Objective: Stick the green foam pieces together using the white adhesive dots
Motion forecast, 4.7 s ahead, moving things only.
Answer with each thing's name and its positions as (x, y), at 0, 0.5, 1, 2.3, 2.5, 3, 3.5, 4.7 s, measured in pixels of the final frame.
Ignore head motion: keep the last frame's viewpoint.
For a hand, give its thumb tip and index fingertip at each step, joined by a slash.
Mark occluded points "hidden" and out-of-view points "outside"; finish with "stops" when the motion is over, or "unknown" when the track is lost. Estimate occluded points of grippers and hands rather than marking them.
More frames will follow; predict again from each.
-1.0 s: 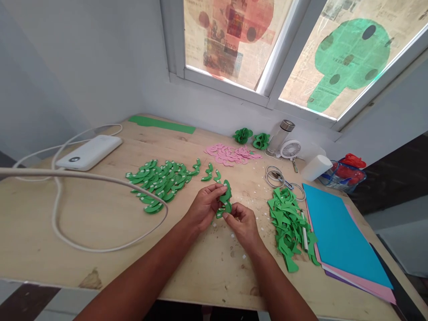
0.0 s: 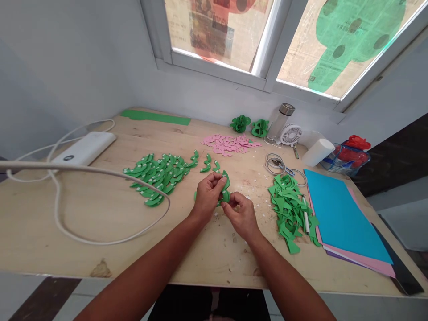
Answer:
stack of wavy green foam pieces: (225, 189) (226, 189) (227, 190) (236, 199) stops
left hand: (230, 179)/(225, 183) (229, 179)/(225, 181) (232, 181)/(227, 182) (240, 195)/(238, 197) stops
right hand: (224, 203)/(226, 209) (221, 206)/(224, 207) (228, 199)/(228, 201) (243, 193)/(239, 194) (242, 193)/(238, 193) (241, 192)/(239, 196) (243, 193)/(240, 196) (240, 192)/(236, 193)

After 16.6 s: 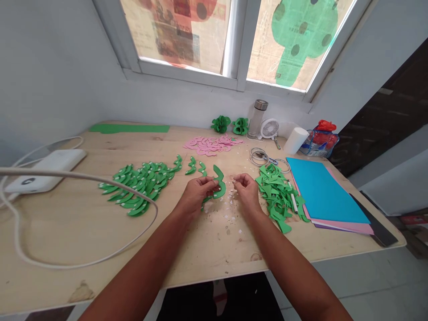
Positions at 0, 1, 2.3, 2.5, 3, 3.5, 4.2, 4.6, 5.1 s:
stack of wavy green foam pieces: (219, 182) (228, 174) (237, 170) stops
right hand: (234, 182)/(234, 181) (229, 181)/(229, 181) (227, 182)/(225, 181) (226, 182)/(224, 182) stops

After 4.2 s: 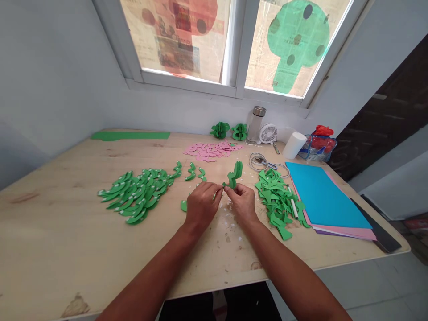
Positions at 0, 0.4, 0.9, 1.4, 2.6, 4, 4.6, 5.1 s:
stack of wavy green foam pieces: (233, 176) (231, 176) (233, 176) (230, 176) (231, 177) (212, 179) (212, 183) (212, 183)

